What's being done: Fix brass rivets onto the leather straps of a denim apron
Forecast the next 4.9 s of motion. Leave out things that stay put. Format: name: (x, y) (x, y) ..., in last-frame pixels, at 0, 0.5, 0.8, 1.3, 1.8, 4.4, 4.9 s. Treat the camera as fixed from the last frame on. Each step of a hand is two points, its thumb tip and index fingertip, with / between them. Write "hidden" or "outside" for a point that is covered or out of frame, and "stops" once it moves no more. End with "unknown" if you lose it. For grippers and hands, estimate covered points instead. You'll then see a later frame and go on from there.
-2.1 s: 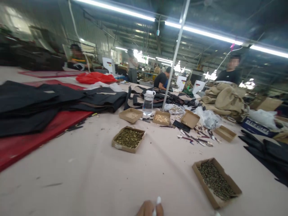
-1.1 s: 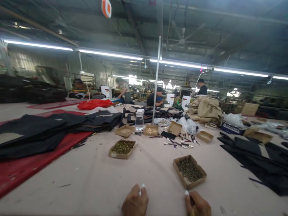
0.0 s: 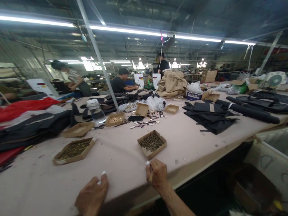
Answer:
left hand: (105, 173)/(100, 182) (102, 175)/(99, 185) (101, 175)/(98, 185) (98, 178)/(95, 188) (93, 193)/(92, 201) unknown
right hand: (151, 165)/(151, 169) (152, 166)/(151, 169) (152, 166)/(151, 170) (150, 165)/(148, 169) (145, 175)/(145, 180) unknown

